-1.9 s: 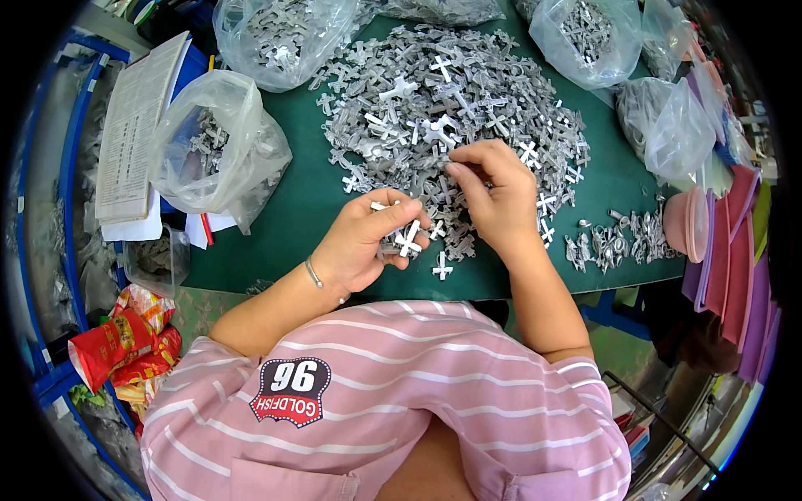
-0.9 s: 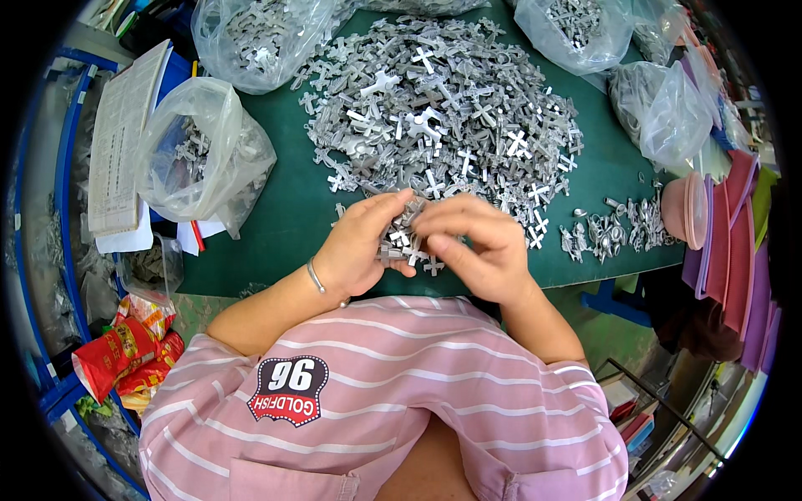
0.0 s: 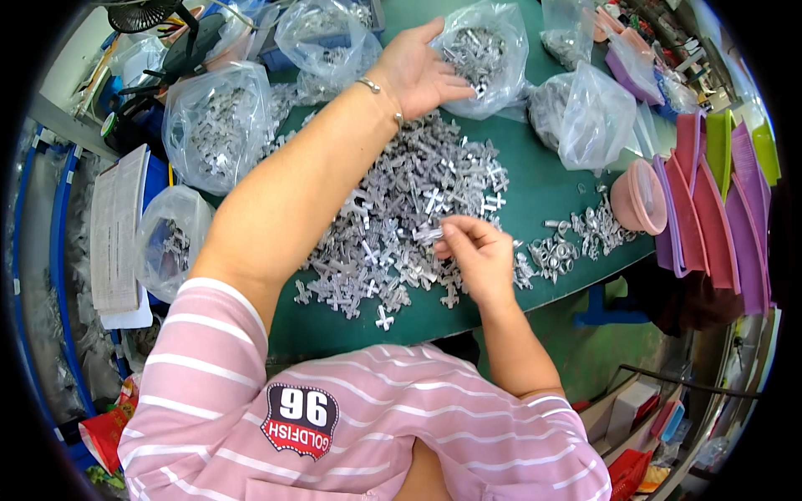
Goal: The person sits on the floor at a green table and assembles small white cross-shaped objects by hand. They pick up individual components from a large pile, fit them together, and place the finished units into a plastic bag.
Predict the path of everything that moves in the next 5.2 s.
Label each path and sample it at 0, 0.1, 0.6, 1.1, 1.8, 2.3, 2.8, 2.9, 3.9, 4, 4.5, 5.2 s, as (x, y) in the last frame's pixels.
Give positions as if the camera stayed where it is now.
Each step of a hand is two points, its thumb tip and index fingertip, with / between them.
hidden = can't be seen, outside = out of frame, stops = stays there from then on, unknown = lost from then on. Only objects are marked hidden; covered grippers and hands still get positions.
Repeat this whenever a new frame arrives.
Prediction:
small metal cross: (429, 234) (443, 237) (391, 278) hidden hidden hidden hidden hidden hidden hidden hidden hidden
left hand: (440, 28)/(454, 57) (430, 55)/(443, 68) (390, 249)/(413, 255) (362, 268)/(374, 272) (382, 277)/(387, 276) (380, 276)/(387, 278) (369, 275)/(379, 284) (372, 276)/(381, 280) (364, 271)/(378, 284) (367, 278)/(376, 290) (371, 282)/(375, 282) (375, 285)/(381, 286)
right hand: (446, 227)/(442, 223) (459, 229)/(452, 224) (420, 283)/(419, 275) (435, 271)/(440, 258) (428, 264)/(416, 258) (425, 267)/(411, 264) (413, 255)/(418, 246) (419, 246)/(422, 241) (390, 287)/(391, 276) (397, 260)/(396, 246) (403, 260)/(405, 245) (397, 273)/(408, 249)

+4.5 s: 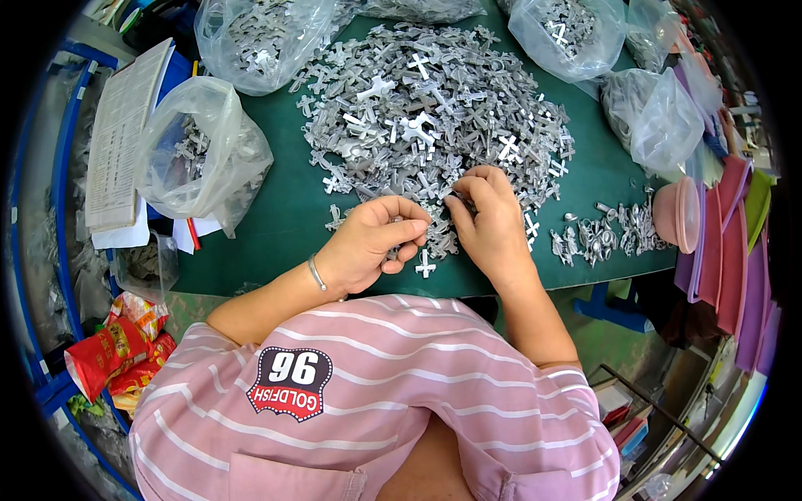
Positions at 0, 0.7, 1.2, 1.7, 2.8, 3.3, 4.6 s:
handful of small metal crosses: (395, 248) (396, 241) (364, 236) (389, 233) (376, 242) (387, 231) (392, 231)
left hand: (422, 222)/(426, 222) (429, 227)/(432, 228) (384, 197)/(389, 207) (424, 235)/(426, 232) (391, 204)/(398, 219) (417, 226)/(417, 225) (415, 221)/(415, 221)
right hand: (456, 203)/(462, 188) (456, 217)/(474, 194) (441, 214)/(445, 203) (444, 227)/(456, 200) (445, 233)/(447, 221) (451, 221)/(444, 212) (454, 240)/(467, 232)

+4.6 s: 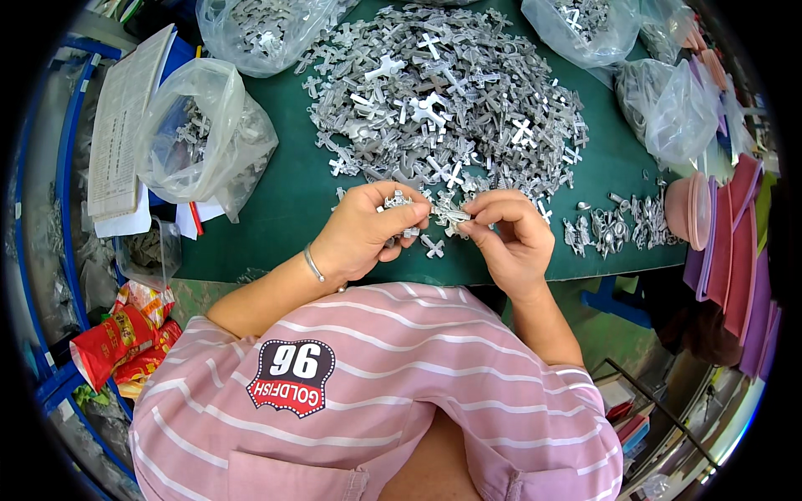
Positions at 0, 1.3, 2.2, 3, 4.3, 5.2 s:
handful of small metal crosses: (400, 215) (485, 63) hidden hidden hidden hidden
handful of small metal crosses: hidden hidden (403, 212) (360, 220) (391, 227) (395, 231)
left hand: (424, 205)/(425, 206) (473, 22)/(505, 40) (408, 169)/(437, 191) (376, 187)/(385, 197) (407, 199)/(414, 212) (414, 198)/(424, 205)
right hand: (465, 226)/(479, 218) (451, 206)/(452, 202) (486, 201)/(487, 192) (427, 212)/(426, 199) (455, 157)/(462, 145) (456, 211)/(454, 200)

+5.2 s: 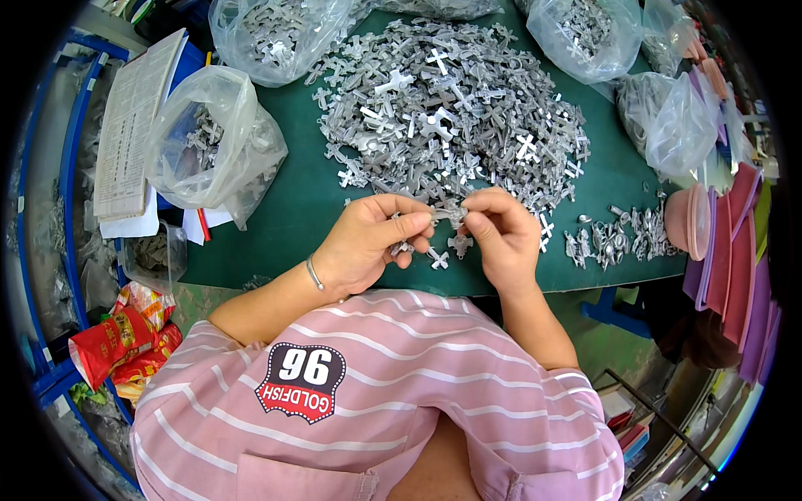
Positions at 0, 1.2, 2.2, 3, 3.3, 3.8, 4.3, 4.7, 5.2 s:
handful of small metal crosses: (401, 243) (404, 248) (397, 237) (397, 234) (396, 235) (382, 236) (388, 235) (394, 238) (383, 232)
left hand: (420, 211)/(430, 218) (418, 206)/(430, 219) (416, 193)/(430, 205) (418, 205)/(421, 211) (415, 202)/(418, 211) (395, 196)/(407, 201) (408, 204)/(413, 202) (408, 199)/(417, 207) (399, 195)/(403, 200)
right hand: (461, 224)/(459, 213) (442, 236)/(442, 225) (460, 216)/(455, 207) (465, 206)/(449, 193) (462, 206)/(448, 195) (441, 191)/(443, 178) (442, 194)/(447, 189) (455, 201)/(455, 194) (447, 216)/(446, 198)

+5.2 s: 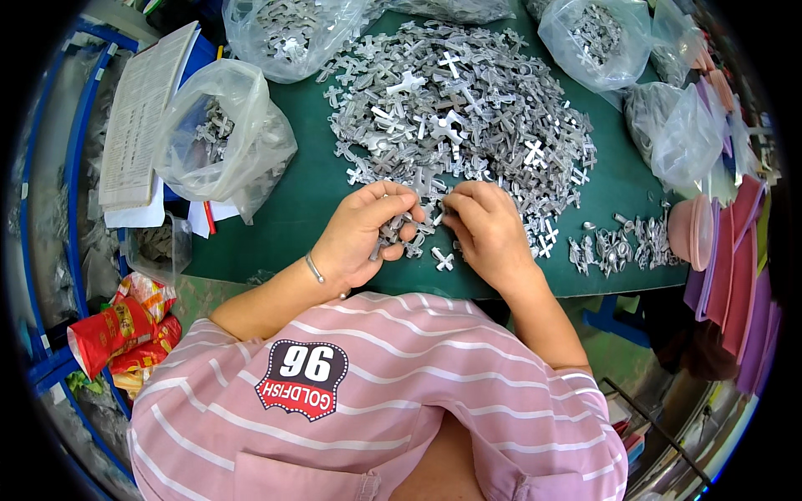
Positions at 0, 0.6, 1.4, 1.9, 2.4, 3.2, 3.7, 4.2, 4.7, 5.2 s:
handful of small metal crosses: (391, 232) (402, 235) (474, 139) hidden hidden hidden hidden hidden hidden hidden
handful of small metal crosses: hidden hidden hidden hidden (422, 232) (417, 211) (415, 220) (384, 240) (391, 233) (405, 244)
small metal cross: hidden hidden hidden hidden hidden (487, 200) (396, 228) hidden hidden hidden
left hand: (408, 195)/(412, 200) (430, 217)/(432, 221) (484, 95)/(504, 107) (545, 36)/(552, 51) (419, 194)/(449, 222) (401, 164)/(448, 188) (401, 167)/(459, 191) (391, 206)/(418, 223) (404, 205)/(427, 212) (412, 206)/(444, 222)
right hand: (454, 218)/(454, 200) (471, 216)/(478, 190) (463, 225)/(456, 213) (527, 199)/(518, 194) (492, 215)/(493, 211) (508, 189)/(499, 187) (454, 232)/(453, 217) (469, 211)/(470, 202) (477, 208)/(481, 199) (469, 243)/(466, 236)

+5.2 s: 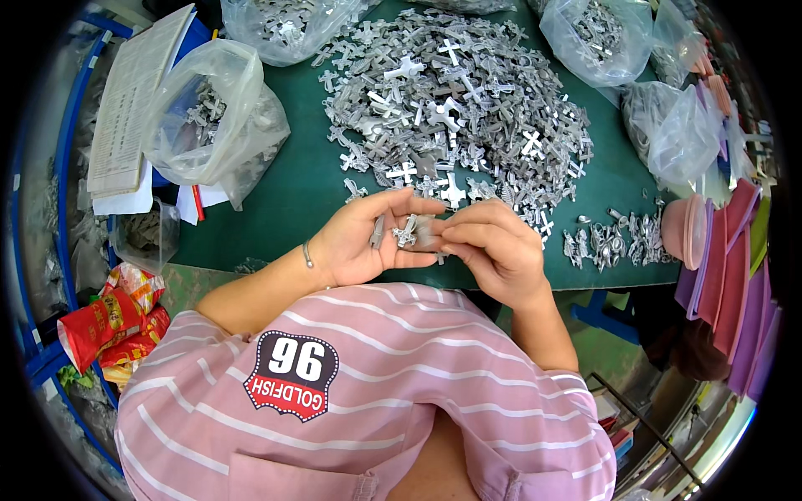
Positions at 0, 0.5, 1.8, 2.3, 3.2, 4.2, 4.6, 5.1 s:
handful of small metal crosses: (399, 232) (368, 226) (373, 209) (369, 216) (378, 225) (413, 211) (413, 201) (409, 194)
left hand: (407, 192)/(440, 210) (388, 193)/(400, 207) (368, 167)/(395, 178) (386, 181)/(390, 190) (405, 191)/(413, 191) (439, 175)/(444, 181) (433, 164)/(436, 171) (427, 158)/(430, 163)
right hand: (465, 231)/(463, 224) (440, 191)/(445, 183) (462, 199)/(463, 185) (472, 202)/(468, 195) (459, 177)/(457, 157) (475, 96)/(475, 80) (490, 105)/(492, 92) (462, 141)/(459, 125)

